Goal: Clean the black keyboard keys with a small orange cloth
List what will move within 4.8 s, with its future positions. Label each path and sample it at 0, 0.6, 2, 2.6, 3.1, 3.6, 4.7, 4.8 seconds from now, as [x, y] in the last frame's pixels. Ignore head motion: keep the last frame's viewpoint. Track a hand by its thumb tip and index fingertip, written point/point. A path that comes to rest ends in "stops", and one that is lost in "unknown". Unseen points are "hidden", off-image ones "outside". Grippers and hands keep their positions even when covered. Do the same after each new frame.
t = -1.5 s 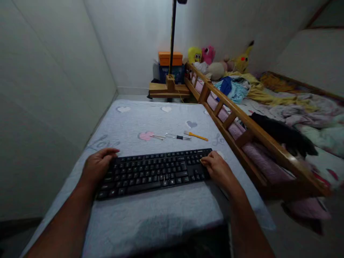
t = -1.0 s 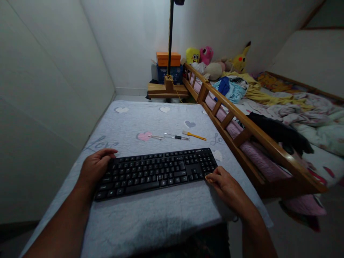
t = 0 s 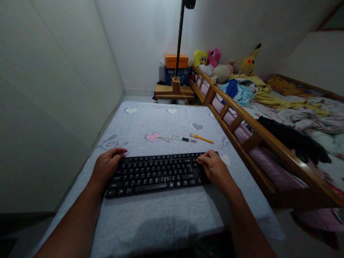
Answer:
small orange cloth: [199, 161] [206, 162] [199, 158] [192, 153] [204, 152] [192, 154] [194, 156] [191, 153]
right hand: [201, 161]/[197, 163] [208, 162]/[204, 163] [201, 158]/[197, 160] [194, 153]/[191, 156] [205, 152]/[202, 154] [194, 153]/[192, 158] [196, 157]/[192, 159] [193, 154]/[190, 156]

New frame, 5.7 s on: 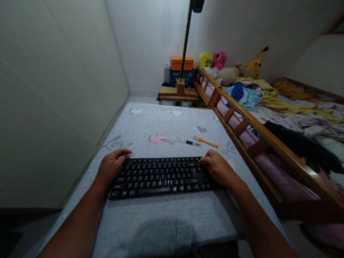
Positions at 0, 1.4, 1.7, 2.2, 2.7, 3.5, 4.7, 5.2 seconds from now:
small orange cloth: [201, 162] [212, 176] [200, 165] [198, 171] [198, 174] [200, 187] [203, 182] [202, 188]
right hand: [204, 162]/[200, 164] [218, 179]/[211, 181] [203, 166]/[198, 167] [200, 172]/[196, 174] [201, 176]/[195, 176] [205, 191]/[200, 195] [207, 183]/[201, 186] [207, 195]/[200, 195]

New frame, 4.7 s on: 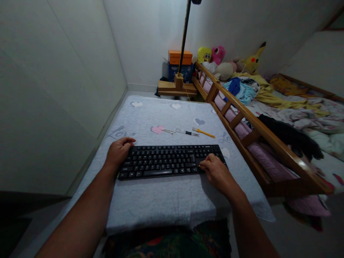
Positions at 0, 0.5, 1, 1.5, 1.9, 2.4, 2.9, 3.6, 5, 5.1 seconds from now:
small orange cloth: [201, 166] [200, 171] [202, 166] [203, 171] [206, 176] [208, 166] [209, 173] [211, 167] [208, 173] [206, 172]
right hand: [205, 167]/[200, 170] [205, 176]/[198, 177] [204, 168]/[200, 167] [206, 175]/[200, 171] [209, 178]/[203, 177] [210, 166]/[205, 167] [212, 176]/[206, 174] [214, 168]/[208, 169] [213, 178]/[205, 175] [210, 178]/[202, 175]

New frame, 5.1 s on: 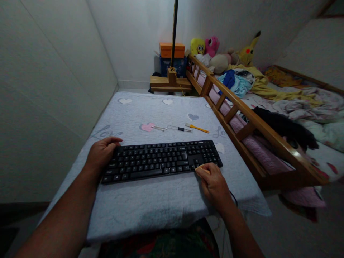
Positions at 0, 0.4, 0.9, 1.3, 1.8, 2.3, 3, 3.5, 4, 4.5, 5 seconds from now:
small orange cloth: [198, 169] [206, 169] [220, 167] [208, 162] [215, 164] [216, 158] [225, 160] [202, 158] [184, 142] [182, 147] [177, 143]
right hand: [203, 176]/[195, 173] [211, 174]/[203, 171] [223, 171]/[217, 167] [213, 168]/[205, 163] [218, 167]/[211, 165] [220, 162]/[213, 160] [226, 160]/[221, 160] [202, 159]/[203, 155] [187, 143]/[183, 144] [183, 147]/[179, 150] [178, 143]/[175, 147]

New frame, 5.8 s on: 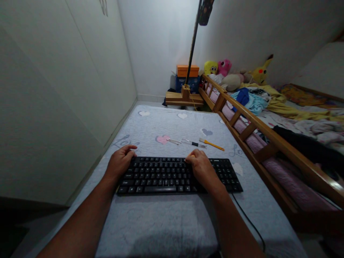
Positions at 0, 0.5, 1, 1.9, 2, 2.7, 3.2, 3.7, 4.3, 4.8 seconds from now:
small orange cloth: [188, 160] [211, 160] [194, 158] [180, 163] [182, 163] [180, 164] [203, 165] [198, 163] [212, 165] [192, 163]
right hand: [189, 162]/[184, 164] [213, 161]/[207, 163] [197, 158]/[191, 159] [184, 164]/[178, 166] [185, 165]/[180, 167] [181, 167]/[177, 170] [207, 165]/[201, 168] [203, 163]/[196, 164] [216, 166]/[209, 167] [197, 162]/[191, 163]

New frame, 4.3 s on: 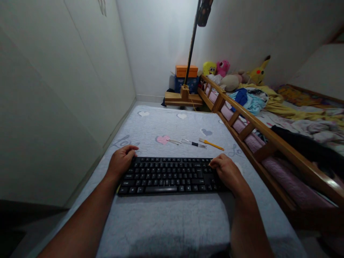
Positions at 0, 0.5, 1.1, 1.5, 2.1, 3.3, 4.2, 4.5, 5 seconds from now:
small orange cloth: [212, 165] [193, 163] [187, 164] [180, 169] [178, 174] [176, 185] [182, 178] [185, 195] [186, 164]
right hand: [216, 166]/[209, 167] [197, 162]/[191, 163] [189, 163]/[184, 166] [184, 170]/[179, 173] [182, 174]/[177, 178] [180, 185]/[175, 192] [186, 178]/[182, 184] [189, 194]/[185, 201] [187, 164]/[183, 167]

